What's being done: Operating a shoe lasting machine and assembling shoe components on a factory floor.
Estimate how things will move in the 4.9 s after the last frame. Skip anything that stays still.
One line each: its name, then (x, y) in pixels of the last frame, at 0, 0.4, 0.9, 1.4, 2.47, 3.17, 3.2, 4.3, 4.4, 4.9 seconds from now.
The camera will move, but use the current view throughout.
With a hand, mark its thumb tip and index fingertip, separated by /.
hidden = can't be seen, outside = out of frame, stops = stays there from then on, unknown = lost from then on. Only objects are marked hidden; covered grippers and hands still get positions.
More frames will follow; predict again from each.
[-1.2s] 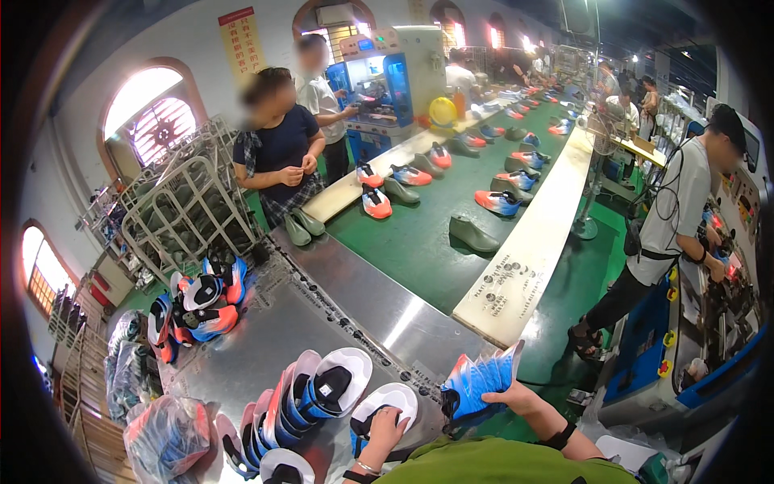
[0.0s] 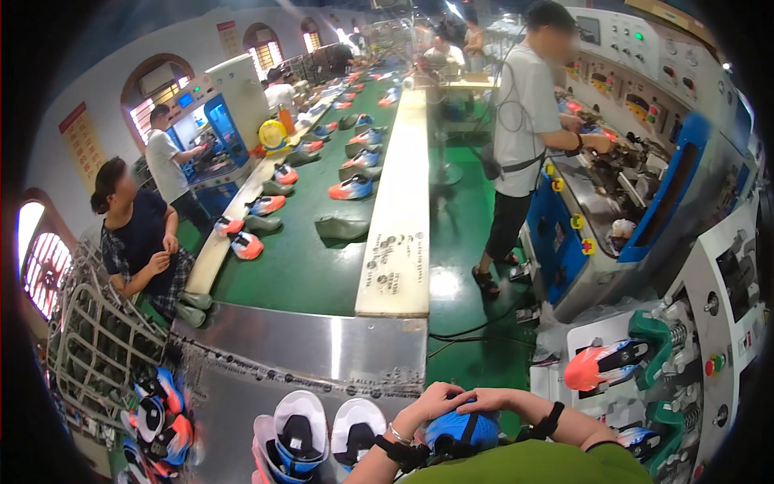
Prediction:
stack of blue and coral shoe uppers: (462, 432) (492, 393) (513, 316) (501, 269) (650, 309) (709, 284) (711, 284) (702, 419) (710, 424) hidden
blue and coral shoe upper: hidden hidden hidden hidden (734, 245) (753, 253) (755, 256) (754, 275) stops
left hand: (471, 395)/(468, 394) (483, 358)/(482, 376) (483, 309)/(497, 304) (487, 267)/(493, 262) (652, 268)/(664, 285) (732, 251)/(733, 274) (731, 253)/(734, 272) (733, 373)/(727, 389) unknown
right hand: (456, 412)/(450, 407) (547, 398)/(538, 379) (513, 356)/(527, 300) (495, 295)/(531, 247) (725, 267)/(756, 267) unknown

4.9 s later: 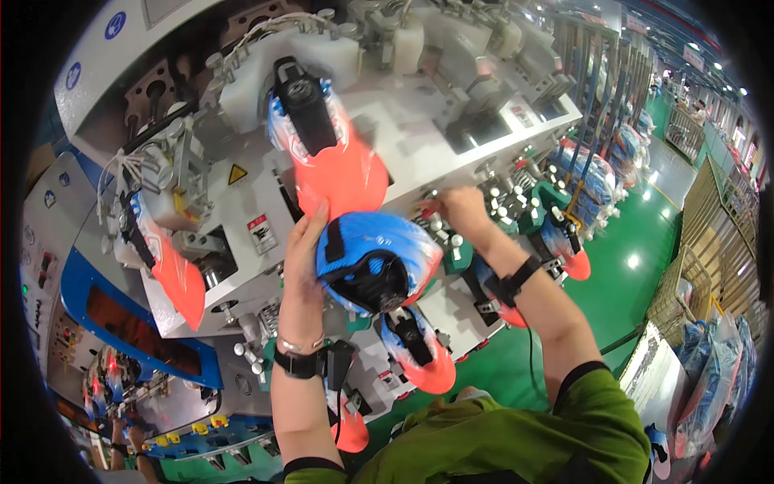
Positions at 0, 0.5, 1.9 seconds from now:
stack of blue and coral shoe uppers: (377, 261) (454, 236) (503, 193)
blue and coral shoe upper: (324, 148) (326, 163) (326, 163)
blue and coral shoe upper: hidden (512, 155) (478, 104)
left hand: (323, 200)/(341, 208) (401, 204)/(423, 215) (507, 140)/(505, 140)
right hand: (426, 205)/(447, 210) (503, 187)/(544, 128) (519, 159)/(516, 157)

